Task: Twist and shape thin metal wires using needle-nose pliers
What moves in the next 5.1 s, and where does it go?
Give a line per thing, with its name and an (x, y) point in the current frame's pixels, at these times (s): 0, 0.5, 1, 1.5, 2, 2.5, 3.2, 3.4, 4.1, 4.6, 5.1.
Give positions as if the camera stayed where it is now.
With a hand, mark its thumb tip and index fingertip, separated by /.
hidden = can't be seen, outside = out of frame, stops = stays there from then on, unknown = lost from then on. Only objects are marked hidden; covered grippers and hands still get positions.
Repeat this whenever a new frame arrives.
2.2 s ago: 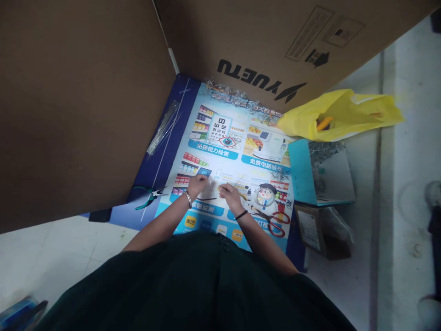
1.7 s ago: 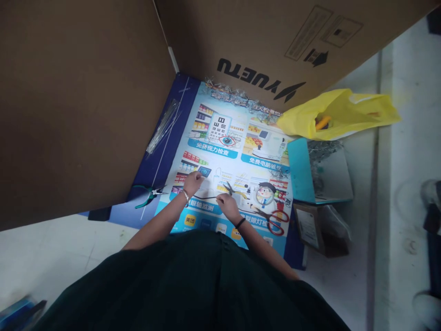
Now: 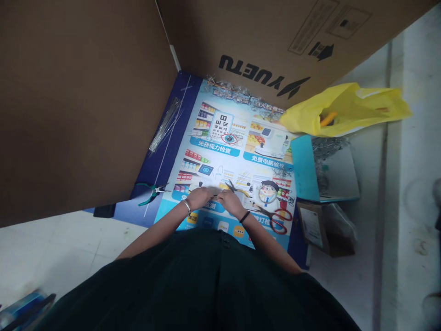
short bent silver wire: (218, 193) (219, 192) (218, 193) (217, 191) (218, 192) (216, 193) (212, 188) (213, 184) (213, 196) stops
left hand: (211, 198)/(212, 200) (212, 197)/(213, 198) (211, 199)/(211, 200) (213, 197)/(214, 199) (216, 199)/(215, 196) (216, 196)/(216, 195) (206, 181)/(205, 180) unknown

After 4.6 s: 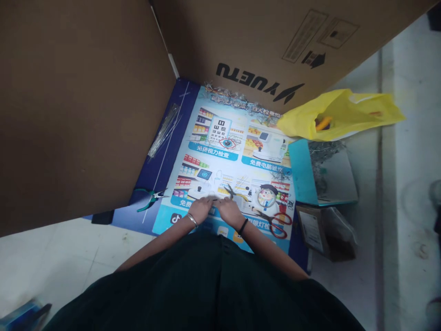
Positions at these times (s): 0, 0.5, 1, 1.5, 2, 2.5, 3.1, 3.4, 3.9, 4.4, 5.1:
short bent silver wire: (215, 201) (214, 201) (215, 196) (213, 194) (208, 191) (208, 193) (207, 192) (207, 189) hidden hidden hidden
right hand: (216, 211)/(217, 206) (218, 209)/(217, 208) (213, 201)/(214, 198) (214, 194)/(212, 192) (215, 196)/(215, 193) (212, 200)/(213, 195) (214, 197)/(212, 190) (214, 192)/(210, 183) (225, 191)/(222, 185) (233, 202)/(234, 192) (236, 204)/(236, 192)

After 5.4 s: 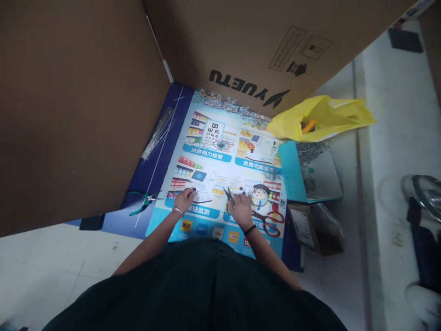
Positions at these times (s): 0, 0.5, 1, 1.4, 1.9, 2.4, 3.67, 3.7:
yellow-handled needle-nose pliers: (229, 197) (229, 196) (229, 196) (229, 196) (229, 197) (230, 195) (230, 180) (230, 180)
right hand: (232, 201)/(234, 196) (231, 185)/(235, 182) (238, 183)/(243, 181) (242, 187)/(246, 185) (228, 207)/(235, 197) (231, 206)/(233, 195) (229, 189)/(232, 180) (229, 189)/(232, 180)

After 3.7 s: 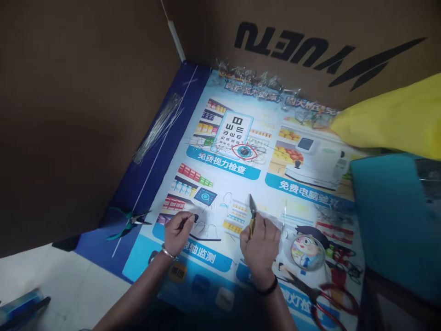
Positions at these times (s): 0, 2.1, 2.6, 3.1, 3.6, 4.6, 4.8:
yellow-handled needle-nose pliers: (253, 212) (250, 217) (252, 219) (243, 226) (242, 213) (246, 195) (242, 196)
right hand: (249, 227)/(257, 213) (250, 230)/(255, 215) (252, 231)/(255, 216) (240, 233)/(248, 220) (242, 222)/(244, 210) (248, 203)/(248, 192) (246, 207)/(246, 195)

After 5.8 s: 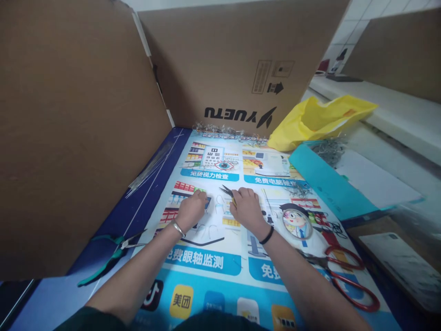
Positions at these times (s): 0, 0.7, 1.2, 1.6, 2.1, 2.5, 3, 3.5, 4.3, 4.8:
thin silver wire piece: hidden hidden hidden (233, 166) (233, 165) (232, 166) (230, 173) (223, 176) (230, 174) (228, 175)
bunch of bent silver wires: (218, 204) (218, 204) hidden hidden hidden (211, 185) (218, 184) (217, 189) (219, 187) (219, 186)
left hand: (205, 200)/(205, 202) (203, 195)/(207, 196) (205, 199)/(207, 202) (206, 200)/(206, 202) (207, 197)/(208, 202) (212, 182)/(212, 182) (216, 178)/(218, 178) (216, 180)/(214, 182) stops
right hand: (233, 203)/(233, 193) (237, 206)/(236, 201) (230, 203)/(231, 197) (236, 165)/(240, 162) (235, 162)/(237, 160) (235, 164)/(237, 170) (234, 169)/(234, 174) (227, 174)/(227, 179) (234, 170)/(233, 175) (232, 171)/(231, 175)

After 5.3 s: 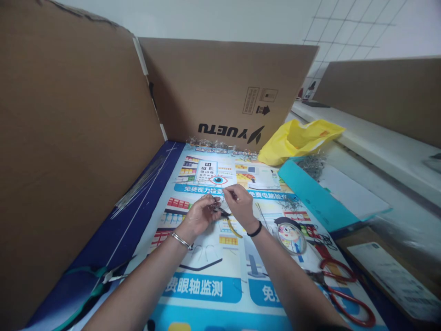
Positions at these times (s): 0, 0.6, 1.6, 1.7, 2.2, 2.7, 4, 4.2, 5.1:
left hand: (215, 201)/(212, 199) (219, 202)/(212, 196) (215, 205)/(219, 195) (215, 205)/(220, 197) (218, 209)/(229, 206) (214, 205)/(216, 198) (205, 198)/(208, 194) (205, 198)/(208, 195) (208, 195)/(223, 201)
right hand: (226, 191)/(224, 195) (234, 185)/(233, 188) (230, 188)/(230, 190) (230, 187)/(230, 190) (233, 186)/(233, 190) (233, 187)/(232, 190) (222, 193)/(222, 196) (221, 193)/(221, 196) (234, 186)/(233, 190)

